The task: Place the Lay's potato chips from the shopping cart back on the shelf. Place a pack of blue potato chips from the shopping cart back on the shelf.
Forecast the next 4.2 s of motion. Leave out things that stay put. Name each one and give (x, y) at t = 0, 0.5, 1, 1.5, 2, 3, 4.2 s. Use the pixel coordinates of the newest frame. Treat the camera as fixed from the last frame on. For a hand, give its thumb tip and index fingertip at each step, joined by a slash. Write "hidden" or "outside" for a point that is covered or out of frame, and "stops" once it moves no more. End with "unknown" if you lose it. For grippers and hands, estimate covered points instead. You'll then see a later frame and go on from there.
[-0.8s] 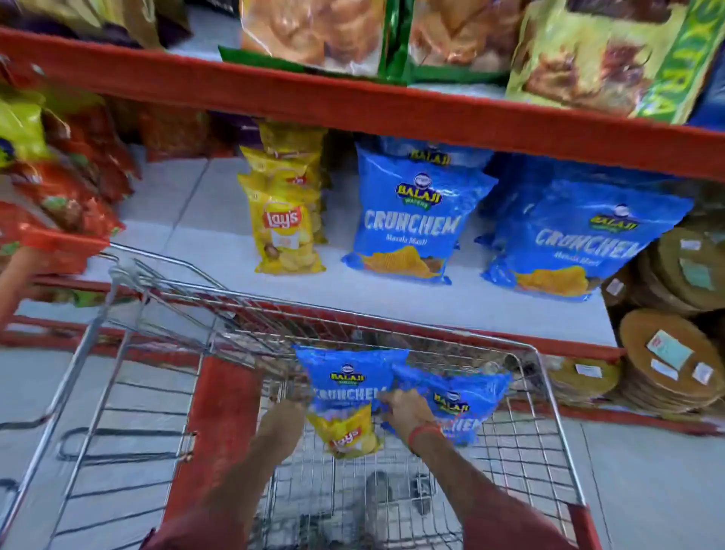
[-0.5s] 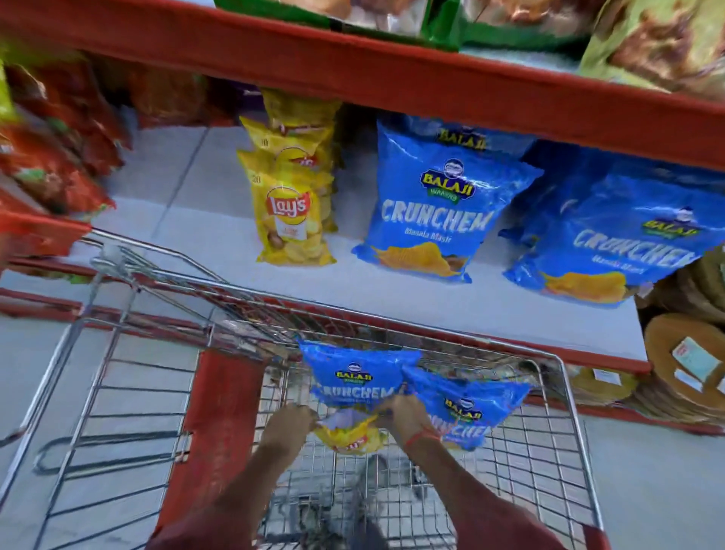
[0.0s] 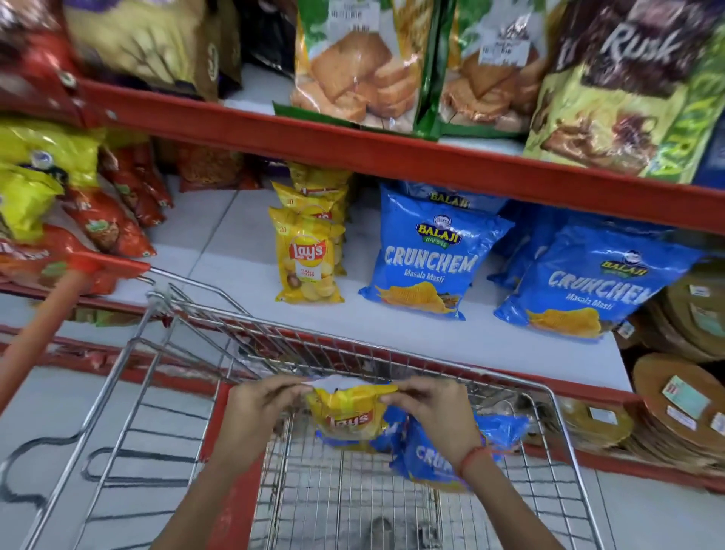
yellow Lay's chips bag: (350, 413) (337, 284) (322, 292) stops
blue Balaji Crunchem chips bag: (368, 438) (368, 438) (368, 438) (368, 438) (351, 425) (493, 305) (474, 309)
left hand: (302, 393)/(312, 386) (285, 257)/(291, 255) (283, 268)/(280, 259) (306, 394)/(313, 373) (298, 407)/(304, 402) (421, 246)/(422, 246) (414, 414)/(432, 384)
right hand: (386, 401)/(388, 394) (376, 251)/(376, 247) (359, 269)/(362, 259) (403, 404)/(406, 372) (400, 397)/(401, 393) (572, 255)/(576, 254) (512, 440)/(516, 419)

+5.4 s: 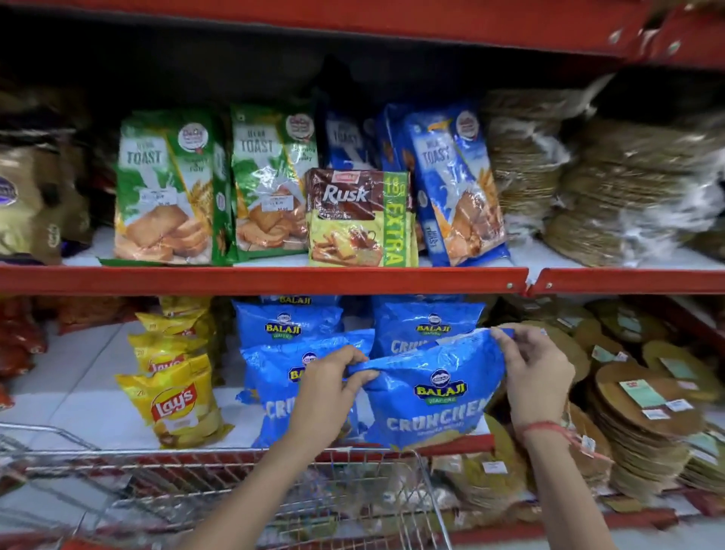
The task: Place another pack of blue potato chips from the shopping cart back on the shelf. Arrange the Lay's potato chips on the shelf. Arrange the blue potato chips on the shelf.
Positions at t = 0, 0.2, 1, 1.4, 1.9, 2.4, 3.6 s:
yellow Lay's chips bag: (174, 404) (174, 404) (174, 404) (171, 404) (142, 406) stops
blue Balaji Crunchem chips bag: (289, 388) (289, 388) (289, 388) (289, 388) (289, 388) (296, 390) (269, 390)
blue Balaji Crunchem chips bag: (435, 395) (449, 389) stops
left hand: (373, 370)/(365, 365) (398, 361)/(390, 356) (216, 385)/(221, 379) (121, 389)/(131, 373) (101, 372)/(112, 364) (244, 352)/(242, 338) (260, 333)/(256, 318)
right hand: (498, 331)/(497, 334) (501, 327)/(501, 329) (299, 360)/(295, 359) (208, 361)/(207, 355) (180, 371)/(179, 362) (322, 341)/(325, 322) (339, 332)/(335, 328)

